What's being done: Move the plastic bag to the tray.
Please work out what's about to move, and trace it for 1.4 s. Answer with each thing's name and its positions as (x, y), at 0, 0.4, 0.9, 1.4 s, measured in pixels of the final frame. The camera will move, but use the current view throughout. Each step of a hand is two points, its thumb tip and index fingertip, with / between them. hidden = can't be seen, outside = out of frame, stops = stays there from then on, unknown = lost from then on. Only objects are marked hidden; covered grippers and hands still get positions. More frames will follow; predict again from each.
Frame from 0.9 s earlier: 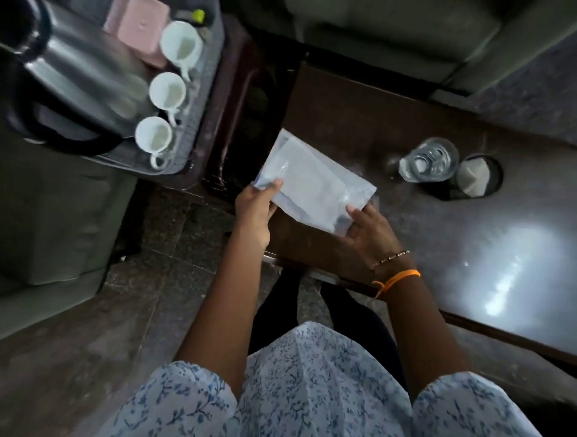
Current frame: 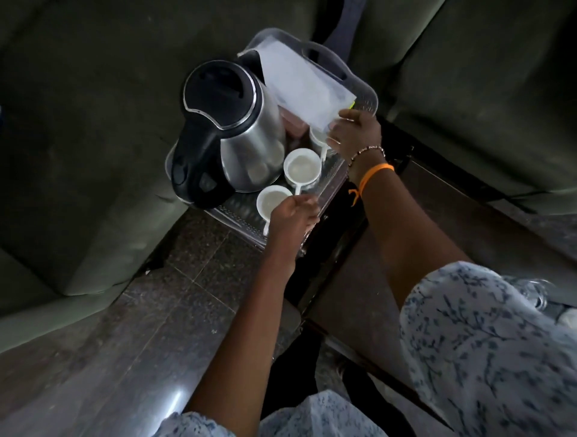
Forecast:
left hand: (316, 204)/(318, 200) (343, 210)/(352, 208) (479, 315)/(490, 321) (536, 329)/(519, 298)
right hand: (341, 129)/(343, 119) (385, 189)/(388, 182) (521, 347)/(523, 339) (576, 353)/outside

